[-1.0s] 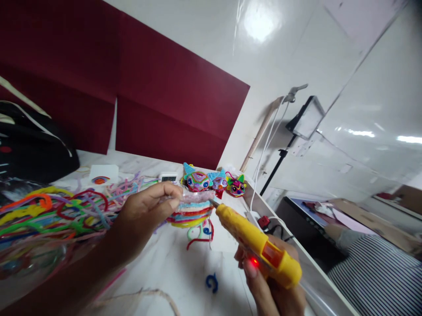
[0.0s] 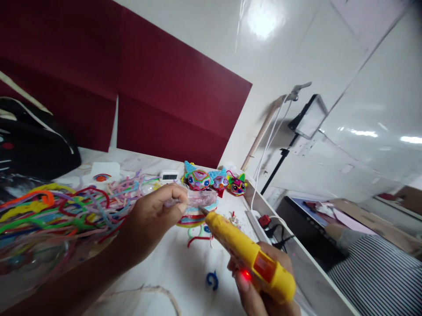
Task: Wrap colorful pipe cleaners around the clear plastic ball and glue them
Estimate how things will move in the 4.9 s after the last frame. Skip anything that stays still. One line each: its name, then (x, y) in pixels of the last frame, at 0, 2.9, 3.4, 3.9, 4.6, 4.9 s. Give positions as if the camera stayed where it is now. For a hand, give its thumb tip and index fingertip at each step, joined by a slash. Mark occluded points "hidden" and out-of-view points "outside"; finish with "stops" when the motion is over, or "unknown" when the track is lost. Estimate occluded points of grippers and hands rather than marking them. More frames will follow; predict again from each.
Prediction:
clear plastic ball wrapped in colorful pipe cleaners: (194, 209) (181, 192) (177, 190) (175, 192) (184, 198) (188, 204)
yellow hot glue gun: (251, 255) (266, 226) (210, 270) (199, 281) (200, 276) (200, 276)
white pipe cleaner: (152, 288) (152, 288) (152, 288) (152, 288) (176, 270) (194, 257)
left hand: (183, 202)/(183, 210) (163, 184)/(166, 182) (159, 181)/(162, 179) (158, 182)/(161, 187) (173, 191)/(173, 194) (180, 196)/(181, 202)
right hand: (241, 276)/(245, 256) (259, 233)/(254, 225) (207, 268)/(205, 273) (211, 298)/(205, 288) outside (216, 262)/(200, 260)

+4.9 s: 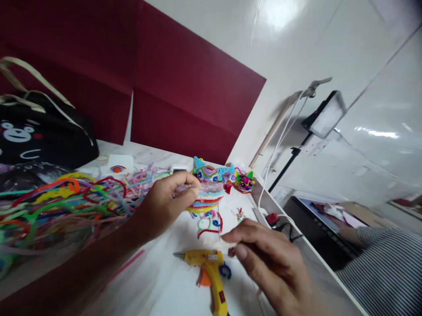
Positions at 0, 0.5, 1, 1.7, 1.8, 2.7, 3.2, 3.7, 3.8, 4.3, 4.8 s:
clear plastic ball wrapped in colorful pipe cleaners: (206, 197) (214, 201) (218, 208) (216, 217) (217, 217) (213, 213) (215, 216) (214, 216) (215, 216) (214, 219) (216, 222)
white pipe cleaner: (220, 244) (227, 212) (224, 214) (221, 215) (221, 215) (217, 210) (220, 209) (220, 210) (221, 210) (220, 212) (221, 214)
left hand: (198, 188)/(198, 194) (207, 200)/(208, 206) (208, 205)/(210, 212) (213, 209)/(213, 216) (213, 210)/(213, 215) (203, 202)/(199, 207) (204, 202)/(199, 207) (200, 200)/(196, 208) (201, 202)/(196, 209) (204, 204)/(199, 208) (205, 207)/(201, 211)
right hand: (236, 251)/(222, 248) (237, 220)/(238, 221) (233, 218)/(235, 222) (231, 218)/(237, 228) (231, 218)/(238, 228) (239, 212)/(239, 220) (236, 213)/(240, 218) (238, 214)/(244, 221) (238, 215)/(246, 220) (237, 220)/(232, 208) (237, 226)/(238, 218)

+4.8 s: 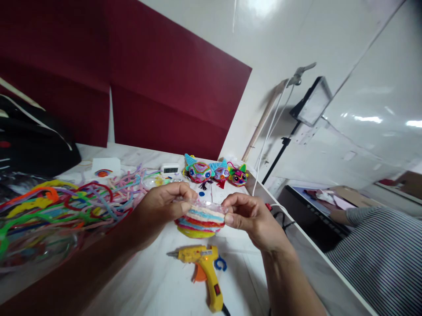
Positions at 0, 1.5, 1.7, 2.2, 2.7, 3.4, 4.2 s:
left hand: (189, 206)/(185, 210) (191, 205)/(191, 210) (191, 207)/(188, 213) (190, 203)/(193, 206) (194, 200)/(197, 207) (200, 219)/(203, 220) (195, 210)/(193, 213)
right hand: (222, 221)/(224, 213) (224, 220)/(225, 211) (223, 220)/(224, 213) (223, 218)/(224, 211) (222, 219)/(223, 212) (202, 228)/(210, 224) (214, 211)/(215, 206)

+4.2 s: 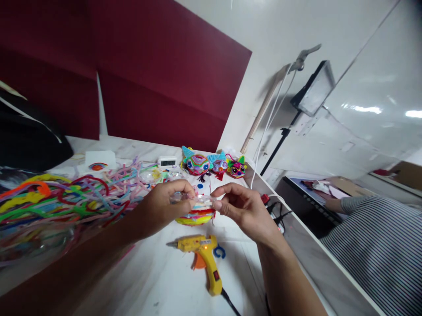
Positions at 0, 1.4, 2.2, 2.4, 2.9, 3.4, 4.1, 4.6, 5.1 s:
left hand: (192, 201)/(190, 205) (196, 203)/(192, 207) (198, 207)/(197, 213) (195, 205)/(195, 209) (195, 201)/(193, 206) (193, 200)/(193, 206) (191, 199)/(190, 204) (191, 203)/(190, 207) (200, 207)/(201, 211)
right hand: (212, 203)/(213, 198) (210, 215)/(215, 198) (202, 212)/(208, 199) (210, 205)/(213, 196) (212, 201)/(217, 205) (210, 201)/(220, 204) (215, 202)/(221, 192) (216, 206)/(228, 197) (203, 210)/(220, 200)

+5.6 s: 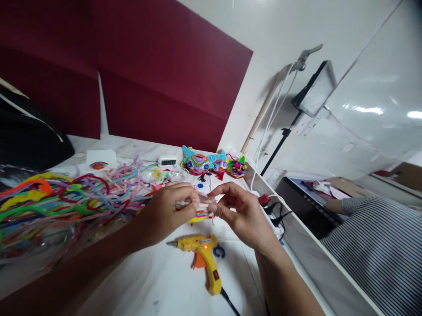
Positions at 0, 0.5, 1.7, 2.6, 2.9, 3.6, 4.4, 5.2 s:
left hand: (195, 202)/(192, 212) (194, 197)/(191, 208) (190, 198)/(187, 206) (200, 209)/(199, 215) (193, 204)/(193, 208) (192, 202)/(191, 209) (200, 209)/(197, 213) (199, 205)/(194, 207)
right hand: (208, 206)/(212, 198) (216, 199)/(221, 201) (217, 203)/(216, 195) (201, 211)/(206, 216) (212, 204)/(214, 201) (212, 204)/(221, 199) (202, 208)/(219, 198) (207, 216)/(213, 194)

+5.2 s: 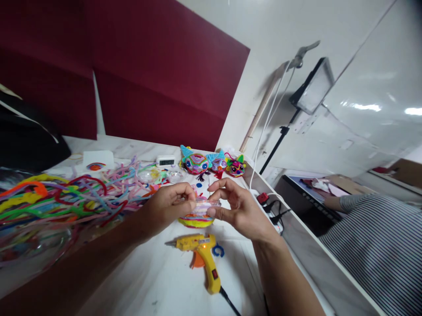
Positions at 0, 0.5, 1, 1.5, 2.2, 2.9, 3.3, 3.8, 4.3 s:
clear plastic ball wrapped in colorful pipe cleaners: (199, 213) (199, 214) (195, 211) (190, 189) (185, 182) (194, 183) (195, 183) (201, 187) (203, 189)
yellow hot glue gun: (204, 248) (204, 248) (204, 248) (201, 250) (204, 246) (251, 215) (260, 225) (258, 226) (256, 229)
left hand: (196, 205)/(191, 207) (197, 204)/(192, 207) (197, 198)/(194, 200) (189, 185)/(186, 185) (184, 178)/(180, 177) (187, 183)/(188, 183) (189, 186)/(192, 190) (198, 195)/(199, 199) (199, 196)/(200, 201)
right hand: (203, 216)/(211, 193) (205, 215)/(212, 191) (210, 201)/(214, 184) (211, 288)/(210, 272) (216, 262)/(222, 261) (250, 235)/(257, 223) (246, 236)/(262, 225) (245, 243)/(258, 231) (243, 244)/(254, 230)

